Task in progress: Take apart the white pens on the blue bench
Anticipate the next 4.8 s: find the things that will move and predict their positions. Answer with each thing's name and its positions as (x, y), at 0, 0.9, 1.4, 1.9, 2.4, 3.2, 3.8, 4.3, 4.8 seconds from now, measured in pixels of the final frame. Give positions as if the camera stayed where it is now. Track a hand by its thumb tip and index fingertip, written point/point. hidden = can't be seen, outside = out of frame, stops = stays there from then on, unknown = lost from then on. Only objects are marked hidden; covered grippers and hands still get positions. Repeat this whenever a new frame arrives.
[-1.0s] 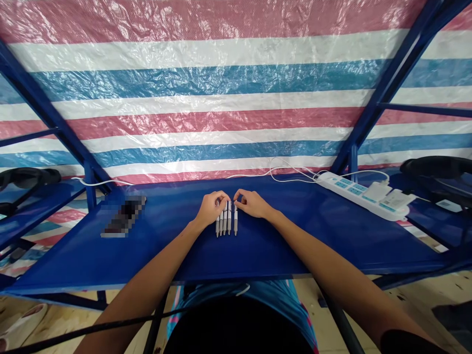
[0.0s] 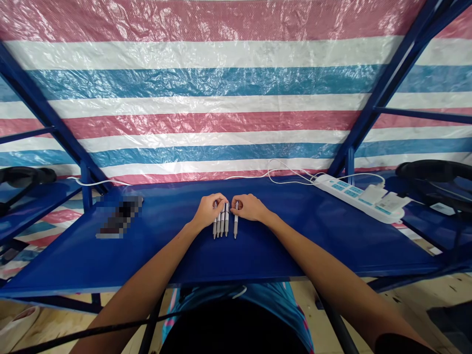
white pen (white upper barrel): (236, 216) (242, 213) (237, 202) (240, 191) (237, 195) (236, 193) (238, 192) (235, 198) (235, 199)
right hand: (233, 211)/(231, 211) (236, 213)/(233, 205) (229, 196)/(227, 201) (232, 188)/(233, 192) (233, 187)/(233, 194) (232, 189)/(233, 194) (233, 190)/(235, 191) (231, 199)/(229, 201) (236, 199)/(232, 204)

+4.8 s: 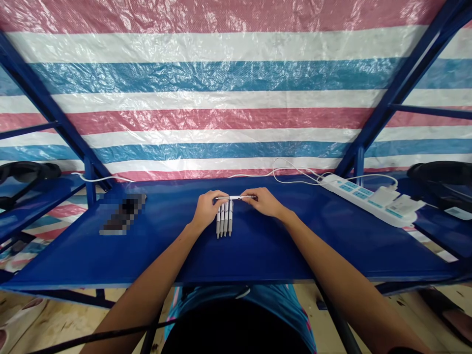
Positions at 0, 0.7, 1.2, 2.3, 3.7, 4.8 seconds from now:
left hand: (224, 199)/(229, 198) (222, 197)/(230, 198) (222, 197)/(228, 201) (218, 201)/(218, 211) unknown

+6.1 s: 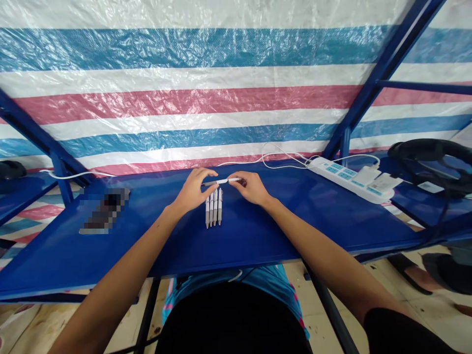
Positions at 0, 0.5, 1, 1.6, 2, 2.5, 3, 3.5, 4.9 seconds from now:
white pen (white upper barrel): (229, 181) (226, 184) (227, 187) (226, 188) (228, 189) stops
left hand: (215, 184)/(217, 179) (213, 186)/(215, 186) (213, 186)/(216, 188) (214, 188)/(216, 188) stops
right hand: (227, 181)/(224, 184) (225, 182)/(223, 188) (224, 187)/(225, 189) (221, 187)/(221, 193) (222, 193)/(223, 192) (222, 189)/(222, 195) (221, 195)/(223, 193) (222, 190)/(222, 196) (221, 194)/(220, 194)

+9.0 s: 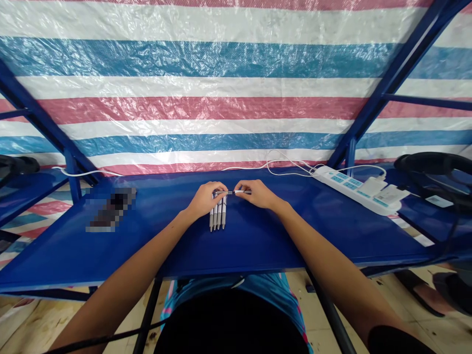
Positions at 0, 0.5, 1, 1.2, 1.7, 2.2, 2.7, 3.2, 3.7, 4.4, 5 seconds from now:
white pen (white upper barrel): (243, 192) (252, 190) (254, 189) (254, 189) (257, 190) (258, 190) (260, 189) (264, 187) (253, 184) stops
grey pen grip section: (221, 194) (229, 189) (227, 190) (226, 190) (225, 189) (224, 189) (223, 189) (223, 188) (235, 194) (239, 199) (238, 199)
thin dark ink refill: (231, 193) (243, 189) stops
left hand: (225, 193)/(227, 193) (230, 189)/(233, 190) (227, 189)/(232, 190) (226, 189)/(231, 190) (224, 187)/(230, 188) (222, 187)/(228, 188) (221, 186)/(227, 188) (222, 186)/(229, 187) (236, 192)/(239, 195) (238, 197)/(241, 199) (237, 198)/(240, 200)
right hand: (235, 194)/(233, 195) (246, 192)/(242, 194) (248, 192)/(243, 192) (249, 191)/(244, 191) (253, 192)/(249, 191) (255, 191)/(251, 191) (258, 190)/(253, 190) (261, 188)/(256, 188) (252, 184)/(245, 186) (249, 183)/(245, 183) (252, 184)/(248, 183)

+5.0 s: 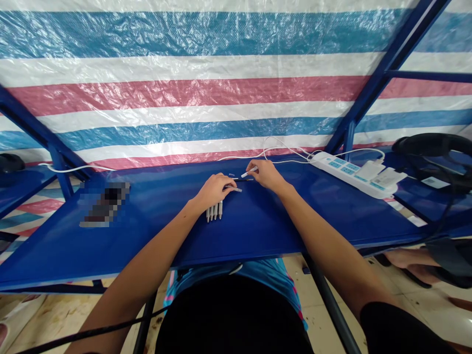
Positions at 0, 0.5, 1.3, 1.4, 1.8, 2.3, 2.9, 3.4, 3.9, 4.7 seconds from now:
thin dark ink refill: (239, 180) (239, 180) (239, 180) (239, 180) (239, 180) (234, 180) (232, 179) stops
left hand: (233, 188)/(236, 190) (231, 186)/(235, 187) (218, 177)/(221, 182) (218, 177)/(221, 182) (212, 179)/(223, 182) (209, 182)/(231, 177) (209, 183)/(227, 181) (218, 179)/(223, 182) (208, 182)/(224, 182) (210, 183)/(225, 180)
right hand: (248, 173)/(243, 173) (250, 174)/(245, 175) (241, 177)/(239, 179) stops

